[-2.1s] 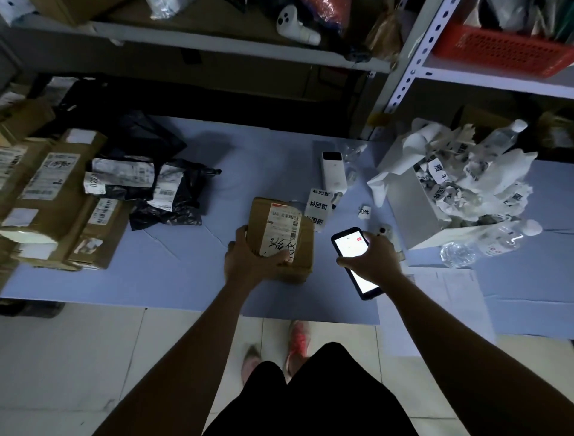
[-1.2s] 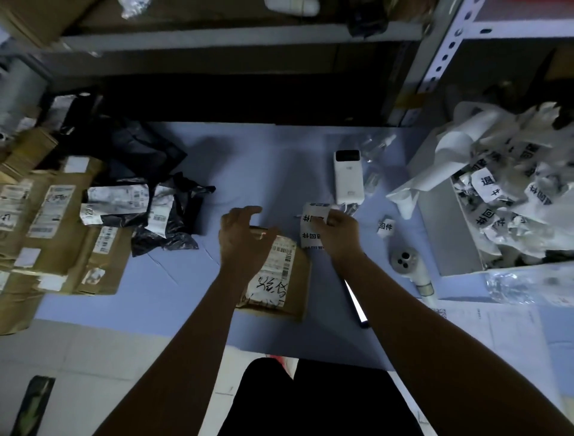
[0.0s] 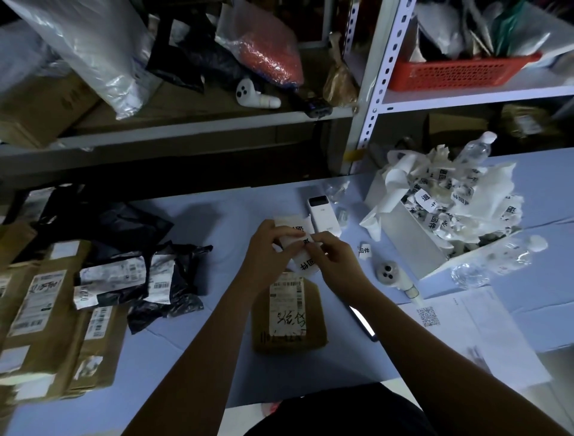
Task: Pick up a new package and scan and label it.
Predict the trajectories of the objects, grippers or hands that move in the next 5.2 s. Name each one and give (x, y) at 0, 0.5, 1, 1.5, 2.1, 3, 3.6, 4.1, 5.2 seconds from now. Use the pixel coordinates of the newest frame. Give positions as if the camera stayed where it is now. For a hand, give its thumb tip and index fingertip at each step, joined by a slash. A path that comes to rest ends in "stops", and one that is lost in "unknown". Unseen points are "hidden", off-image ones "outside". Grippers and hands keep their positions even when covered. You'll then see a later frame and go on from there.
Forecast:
strip of white return stickers: (297, 243) (297, 245) (303, 255) (305, 254) (308, 252) (332, 248) (315, 256) stops
white return sticker: hidden hidden hidden hidden hidden (315, 218) (291, 239) (260, 294) (272, 291)
left hand: (302, 240)/(303, 232) (294, 234)/(290, 223) (300, 234)/(302, 232) (304, 226)/(306, 222) (304, 224)/(309, 228) (298, 214)/(292, 204) (274, 236)/(273, 224) (260, 289)/(262, 284) (265, 299)/(258, 293)
right hand: (311, 243)/(303, 243) (308, 239)/(299, 237) (309, 237)/(302, 237) (311, 233)/(302, 235) (315, 238)/(309, 235) (341, 236)/(356, 228) (302, 243)/(307, 227) (284, 288)/(290, 279) (299, 299)/(308, 288)

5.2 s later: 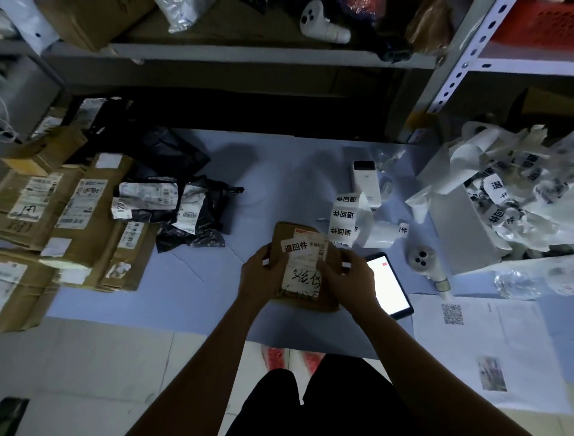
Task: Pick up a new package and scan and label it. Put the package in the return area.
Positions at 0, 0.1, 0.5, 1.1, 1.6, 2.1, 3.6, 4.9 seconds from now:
small cardboard box with handwritten label: (304, 266) (302, 269) (187, 293) outside outside outside (47, 283) (47, 283)
white return sticker: (295, 245) (293, 250) (164, 274) outside outside outside (43, 273) (43, 273)
left hand: (285, 252)/(279, 245) (283, 260)/(278, 246) (154, 292)/(146, 280) outside outside outside outside outside
right hand: (320, 261)/(331, 253) (318, 265)/(327, 252) (205, 288)/(221, 260) outside outside outside outside outside/(24, 294)

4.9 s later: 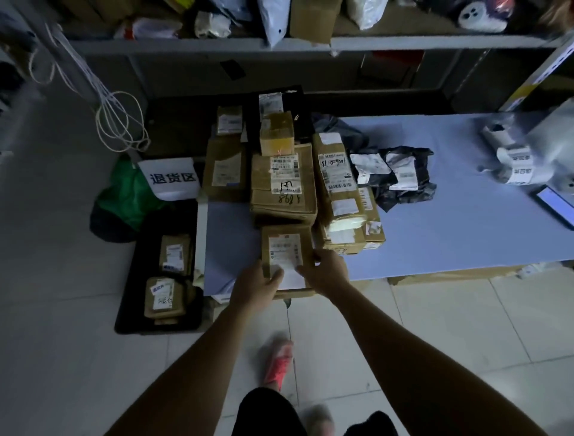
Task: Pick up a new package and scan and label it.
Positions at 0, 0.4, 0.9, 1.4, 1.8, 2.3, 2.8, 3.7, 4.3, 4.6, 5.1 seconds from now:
flat cardboard box with white label: (287, 257) (327, 261) (507, 211) (525, 207) (523, 201) (531, 202) (523, 200) (487, 193) (497, 193) (499, 190) (502, 194)
black handheld scanner phone: (556, 206) (556, 206) (556, 206) (556, 206) (554, 201) (551, 209) outside outside (567, 215) (557, 213) (560, 215)
left hand: (283, 270)/(274, 270) (328, 273)/(308, 270) (512, 223)/(492, 224) (539, 211)/(517, 204) (551, 208)/(512, 201) (561, 217)/(518, 196) (546, 212)/(506, 193) (500, 205)/(473, 183) (513, 200)/(483, 193) (514, 198)/(489, 193) (528, 168)/(517, 159)
right hand: (298, 266)/(306, 259) (354, 267)/(352, 252) (548, 224)/(538, 206) (546, 215)/(541, 209) (549, 201)/(552, 189) (545, 207)/(551, 196) (568, 188)/(564, 180) outside/(562, 179) (555, 218)/(550, 197) (543, 215)/(542, 198) (523, 159)/(519, 157)

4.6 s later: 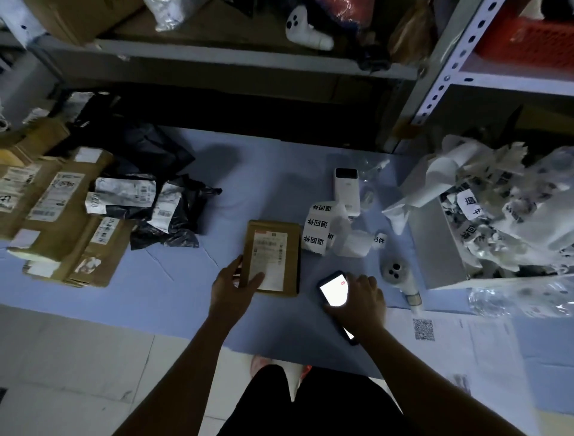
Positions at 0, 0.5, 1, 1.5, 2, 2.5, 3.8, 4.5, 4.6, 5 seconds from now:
flat cardboard box with white label: (272, 257) (274, 262) (274, 262) (274, 262) (274, 262) (274, 262) (207, 270) outside outside outside
strip of white return stickers: (322, 227) (314, 226) (320, 232) (319, 239) (331, 237) (344, 239) stops
white return sticker: hidden hidden hidden hidden (289, 225) (268, 239) (198, 293) outside outside outside
left hand: (262, 274)/(248, 257) (272, 242)/(267, 226) (304, 236)/(306, 223) (296, 236)/(302, 232) (283, 217)/(277, 201) (251, 230)/(256, 213) (179, 287)/(178, 264) outside outside outside
right hand: (323, 302)/(345, 278) (315, 224)/(315, 221) (314, 238)/(307, 239) (308, 239)/(312, 248) (329, 234)/(347, 219) (282, 242)/(285, 229) (216, 295)/(221, 283) outside outside outside

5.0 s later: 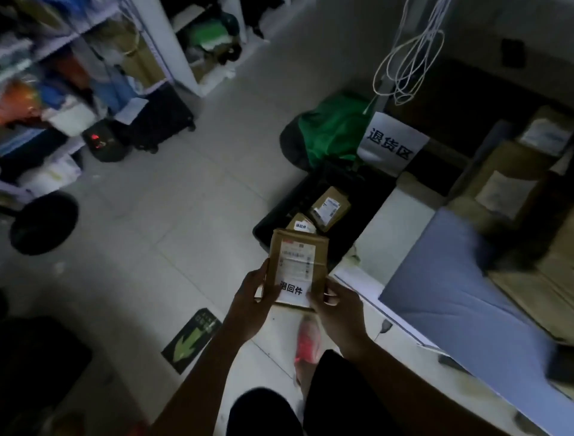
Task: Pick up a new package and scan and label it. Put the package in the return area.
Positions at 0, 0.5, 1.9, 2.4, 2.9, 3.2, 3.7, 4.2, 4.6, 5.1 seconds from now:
flat cardboard box with white label: (296, 269) (315, 193) (321, 208) (321, 208) (321, 208) (321, 208) (321, 208) (321, 208) hidden hidden
worn cardboard package marked 898: (543, 283) (543, 283) (543, 283) (543, 283) (573, 263) (573, 286) outside outside outside outside
white return sticker: (291, 289) (307, 203) hidden (314, 215) (314, 215) (314, 215) (314, 215) (314, 215) hidden hidden
left hand: (277, 286)/(271, 257) (297, 199)/(303, 183) (392, 135)/(412, 110) (557, 299)/(551, 263) outside outside outside outside outside outside
right hand: (309, 289)/(309, 289) (314, 208)/(321, 203) (421, 186)/(439, 170) outside outside outside outside outside outside outside

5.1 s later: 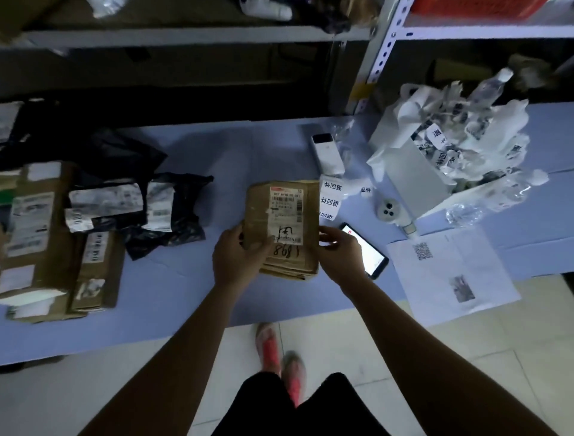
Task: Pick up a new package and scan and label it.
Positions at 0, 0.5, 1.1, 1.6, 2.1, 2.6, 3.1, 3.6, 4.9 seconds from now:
worn cardboard package marked 898: (282, 227) (285, 226) (282, 235) (283, 235) (296, 231) (292, 231) (283, 233) (287, 239) (287, 239)
black handheld scanner phone: (365, 252) (353, 247) (360, 234) (370, 252) (392, 249) (393, 248) (364, 251) stops
strip of white return stickers: (333, 197) (333, 197) (333, 197) (333, 197) (333, 197) (333, 197) (333, 197) (325, 195) (341, 177)
left hand: (274, 238)/(259, 226) (291, 238)/(259, 209) (294, 254)/(255, 231) (294, 257)/(261, 235) (305, 250)/(256, 222) (304, 248)/(261, 222) (283, 228)/(256, 206) (299, 201)/(285, 184) (342, 161)/(335, 137)
right hand: (308, 240)/(314, 230) (340, 255)/(361, 233) (342, 232)/(352, 210) (345, 265)/(345, 228) (365, 258)/(370, 213) (370, 252)/(382, 224) (346, 256)/(362, 234) (330, 191)/(330, 191) (352, 192)/(344, 183)

